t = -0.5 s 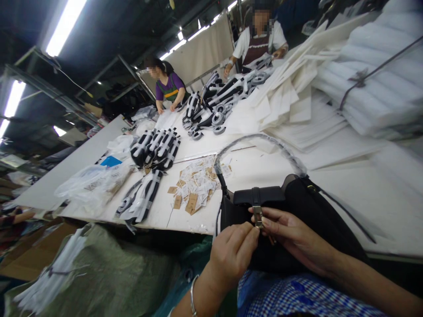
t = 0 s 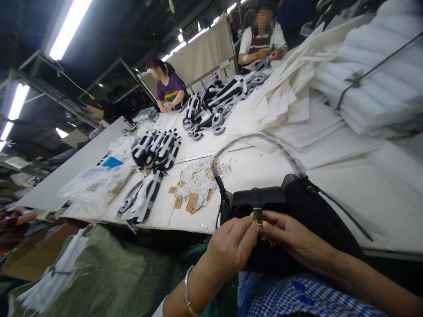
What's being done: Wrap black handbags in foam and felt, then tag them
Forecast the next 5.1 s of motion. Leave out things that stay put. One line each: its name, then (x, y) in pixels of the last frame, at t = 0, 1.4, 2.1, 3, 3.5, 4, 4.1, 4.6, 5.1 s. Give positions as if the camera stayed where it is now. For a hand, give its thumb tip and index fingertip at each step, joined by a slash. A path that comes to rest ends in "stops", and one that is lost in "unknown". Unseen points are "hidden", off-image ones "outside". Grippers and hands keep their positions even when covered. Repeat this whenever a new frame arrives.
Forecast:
black handbag with gold clasp: (281, 220) (266, 205) (267, 204) (264, 202) (266, 205) (267, 207) (267, 207) (269, 210) (267, 212)
left hand: (256, 234)/(259, 225) (262, 230)/(251, 203) (266, 236)/(267, 212) (264, 230)/(268, 217) (272, 238)/(273, 221) (274, 242)/(273, 224) (274, 243)/(273, 224) (279, 250)/(273, 229) (276, 251)/(273, 230)
right hand: (260, 227)/(248, 220) (270, 223)/(258, 205) (253, 175)/(247, 165) (273, 205)/(256, 203) (267, 208)/(261, 212) (263, 211)/(267, 215) (264, 212)/(267, 217) (265, 218)/(265, 219) (265, 217)/(266, 218)

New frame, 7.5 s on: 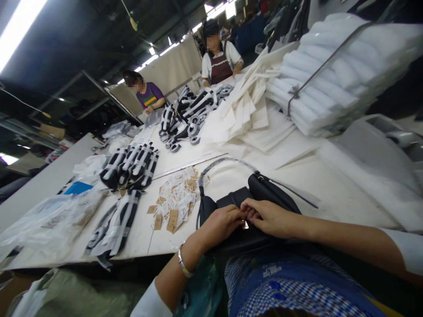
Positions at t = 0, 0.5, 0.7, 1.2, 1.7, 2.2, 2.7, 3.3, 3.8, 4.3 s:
left hand: (244, 222)/(246, 225) (242, 215)/(243, 218) (242, 215)/(244, 217) (240, 221)/(246, 220) (239, 221)/(238, 223) (241, 214)/(243, 214) (250, 232)/(243, 209) (245, 219)/(245, 214) (245, 229)/(241, 211) (244, 231)/(240, 212)
right hand: (250, 220)/(241, 215) (245, 225)/(240, 211) (245, 224)/(240, 210) (246, 224)/(242, 209) (247, 224)/(243, 211) (246, 225)/(242, 209) (246, 221)/(240, 207) (248, 209)/(241, 207) (247, 219)/(242, 220) (247, 225)/(242, 226)

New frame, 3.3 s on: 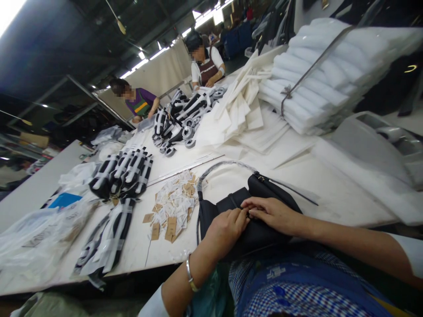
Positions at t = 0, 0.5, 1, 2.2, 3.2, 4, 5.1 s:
black handbag with gold clasp: (250, 217) (250, 219) (249, 222) (244, 222) stops
left hand: (248, 223)/(247, 217) (249, 233)/(243, 215) (247, 235)/(242, 216) (242, 232)/(240, 218) (226, 220)/(231, 217) (235, 231)/(242, 219) (235, 223)/(235, 203)
right hand: (250, 212)/(242, 210) (250, 223)/(244, 224) (250, 228)/(245, 229) (241, 223)/(237, 216) (237, 228)/(245, 225) (245, 223)/(246, 224) (234, 225)/(235, 223)

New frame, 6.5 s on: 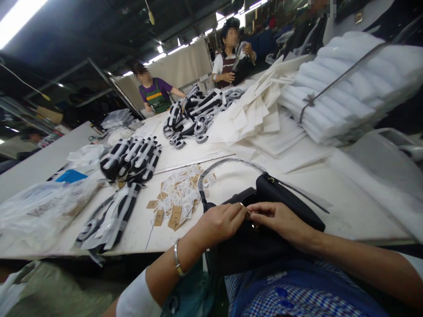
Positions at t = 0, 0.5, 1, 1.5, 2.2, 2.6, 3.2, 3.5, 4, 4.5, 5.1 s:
left hand: (241, 217)/(245, 213) (246, 222)/(246, 207) (241, 218)/(246, 212) (241, 224)/(248, 215) (242, 223)/(248, 215) (242, 217)/(245, 216) (242, 215)/(246, 213) (242, 213)/(246, 211) (238, 213)/(242, 213) (245, 224)/(253, 216) (245, 226)/(251, 219)
right hand: (250, 217)/(243, 213) (248, 208)/(244, 214) (247, 212)/(244, 215) (249, 213)/(246, 218) (248, 217)/(246, 216) (246, 220)/(245, 218) (245, 213)/(245, 219) (248, 207)/(243, 197) (247, 212)/(239, 206) (250, 214)/(241, 207) (250, 216)/(240, 210)

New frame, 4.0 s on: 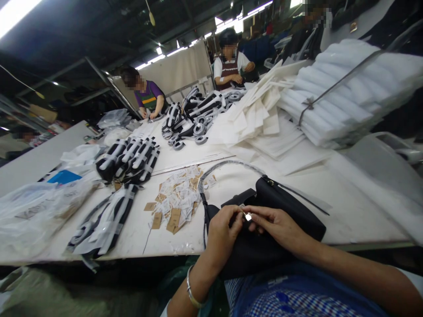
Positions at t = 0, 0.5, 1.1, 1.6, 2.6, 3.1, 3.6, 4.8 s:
black handbag with gold clasp: (262, 227) (264, 228) (266, 229) (266, 229) (270, 236) (274, 239) stops
left hand: (240, 216)/(244, 216) (247, 228)/(255, 219) (248, 229)/(254, 222) (249, 226)/(252, 220) (244, 231)/(246, 233) (252, 241)/(254, 245) (245, 238)/(250, 236) (246, 242)/(247, 236)
right hand: (249, 214)/(240, 209) (252, 217)/(242, 210) (253, 219)/(242, 212) (253, 222)/(242, 215) (261, 239)/(254, 219) (265, 244)/(257, 223) (264, 245)/(255, 224) (263, 247)/(253, 221)

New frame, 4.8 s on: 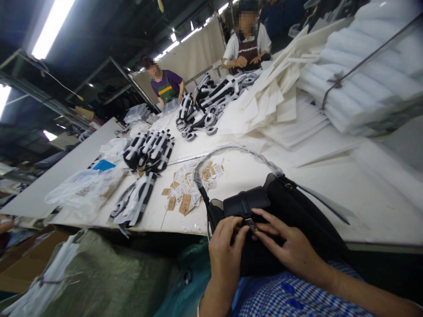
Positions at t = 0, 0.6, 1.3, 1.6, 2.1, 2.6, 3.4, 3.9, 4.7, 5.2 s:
left hand: (242, 227)/(243, 223) (244, 223)/(247, 224) (245, 223)/(249, 218) (247, 226)/(251, 226) (247, 229)/(252, 227) (247, 234)/(251, 237) (248, 236)/(244, 226) (249, 232)/(253, 236) (253, 237)/(255, 241) (241, 229)/(240, 239)
right hand: (259, 234)/(252, 210) (258, 230)/(251, 210) (253, 226)/(245, 218) (255, 231)/(249, 226) (255, 228)/(251, 222) (253, 227)/(251, 228) (254, 232)/(250, 227) (254, 228)/(250, 227) (253, 225)/(253, 229) (252, 229)/(250, 230)

